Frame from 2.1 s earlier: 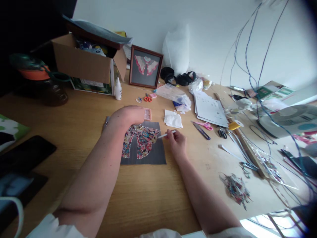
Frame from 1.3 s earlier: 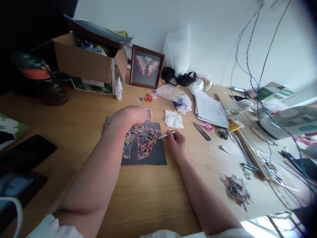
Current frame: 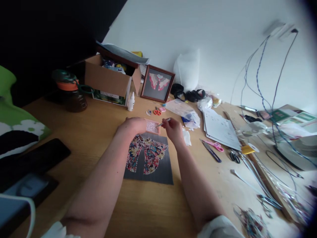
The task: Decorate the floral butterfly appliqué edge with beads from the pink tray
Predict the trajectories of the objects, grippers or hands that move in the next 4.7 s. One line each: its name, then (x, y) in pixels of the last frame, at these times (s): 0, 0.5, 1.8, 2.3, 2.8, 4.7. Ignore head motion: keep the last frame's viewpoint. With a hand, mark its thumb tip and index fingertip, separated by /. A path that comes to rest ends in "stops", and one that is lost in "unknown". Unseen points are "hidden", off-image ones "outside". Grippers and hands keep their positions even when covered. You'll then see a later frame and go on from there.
white bead picker pen: (163, 123) (158, 125) (178, 142) (174, 152) stops
right hand: (162, 118)/(163, 125) (158, 122)/(159, 129) (178, 137)/(176, 144) (175, 146)/(173, 152) stops

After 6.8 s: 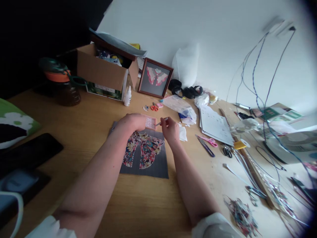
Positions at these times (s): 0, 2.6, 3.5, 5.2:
white bead picker pen: (161, 122) (169, 149) (170, 148) (158, 124)
right hand: (162, 118)/(162, 125) (169, 143)/(168, 151) (172, 143)/(169, 150) (159, 120)/(160, 126)

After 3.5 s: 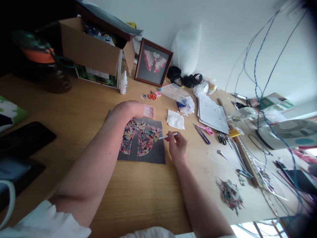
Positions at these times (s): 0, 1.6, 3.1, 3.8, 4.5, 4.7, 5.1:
white bead picker pen: (168, 136) (156, 112) (168, 137) stops
right hand: (169, 131)/(167, 137) (157, 108)/(158, 114) (169, 132)/(166, 139) stops

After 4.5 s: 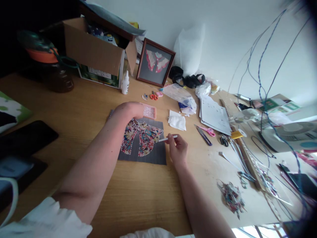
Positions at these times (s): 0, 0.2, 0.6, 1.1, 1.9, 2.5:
white bead picker pen: (168, 138) (167, 138) (168, 138) (171, 138) (195, 136) (191, 135)
left hand: (139, 118)/(139, 117) (139, 117)/(140, 116) (140, 118)/(141, 116) (144, 116)/(141, 114) (161, 93)/(163, 70) (207, 210)/(208, 200)
right hand: (169, 134)/(166, 140) (168, 134)/(166, 140) (169, 134)/(166, 140) (173, 133)/(170, 139) (197, 132)/(191, 131) (191, 133)/(185, 131)

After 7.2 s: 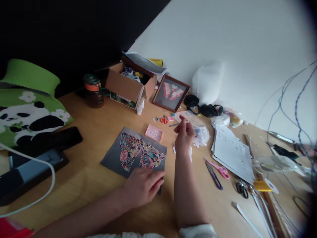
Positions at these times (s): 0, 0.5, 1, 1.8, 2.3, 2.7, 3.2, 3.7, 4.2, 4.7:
white bead picker pen: (177, 124) (168, 131) (164, 134) (162, 134) (162, 133) (160, 134) stops
left hand: (160, 178)/(166, 171) (127, 139)/(128, 132) (124, 138)/(124, 131) (124, 139)/(123, 131) (123, 139)/(124, 131) (123, 139)/(124, 131) (121, 139)/(124, 131) stops
right hand: (184, 120)/(178, 119) (171, 126)/(167, 130) (164, 129)/(161, 134) (162, 129)/(160, 135) stops

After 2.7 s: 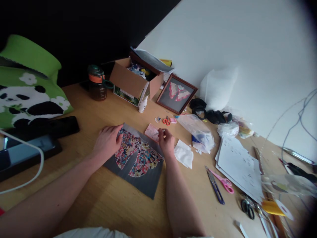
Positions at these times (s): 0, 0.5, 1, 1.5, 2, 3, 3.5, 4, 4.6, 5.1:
white bead picker pen: (160, 134) (162, 132) (160, 133) (159, 133) (159, 133) (159, 133) (159, 133) (157, 131) (136, 146) (132, 149)
right hand: (160, 129)/(158, 134) (162, 127)/(159, 133) (160, 128)/(158, 135) (159, 129)/(157, 134) (160, 128)/(158, 134) (159, 128)/(158, 135) (159, 129)/(157, 135) (159, 126)/(157, 132) (134, 142)/(134, 148) (129, 146)/(131, 152)

